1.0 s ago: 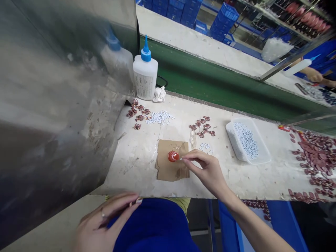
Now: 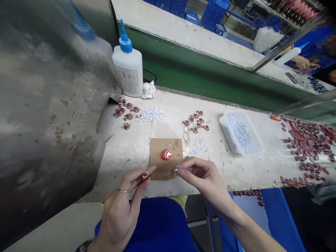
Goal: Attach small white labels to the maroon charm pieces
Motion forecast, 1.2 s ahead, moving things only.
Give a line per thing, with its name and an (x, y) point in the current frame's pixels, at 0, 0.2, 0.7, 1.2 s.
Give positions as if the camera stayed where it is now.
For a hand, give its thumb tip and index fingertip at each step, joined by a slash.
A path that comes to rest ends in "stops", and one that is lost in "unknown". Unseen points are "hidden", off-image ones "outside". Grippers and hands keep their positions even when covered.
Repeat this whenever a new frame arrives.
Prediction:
maroon charm piece: (145, 176) (155, 187) (160, 192) (160, 191)
small white label: (176, 170) (173, 177) (168, 191) hidden
left hand: (147, 181)/(148, 172) (152, 187)/(154, 184) (160, 196)/(159, 193) (161, 195)/(158, 192)
right hand: (177, 172)/(178, 172) (176, 180)/(175, 180) (172, 193)/(169, 193) (175, 195)/(164, 191)

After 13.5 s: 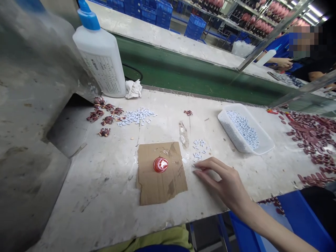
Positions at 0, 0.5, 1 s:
small white label: (194, 165) (180, 165) (167, 163)
right hand: (199, 170)/(196, 168) (186, 165)/(184, 168) (172, 164)/(166, 167)

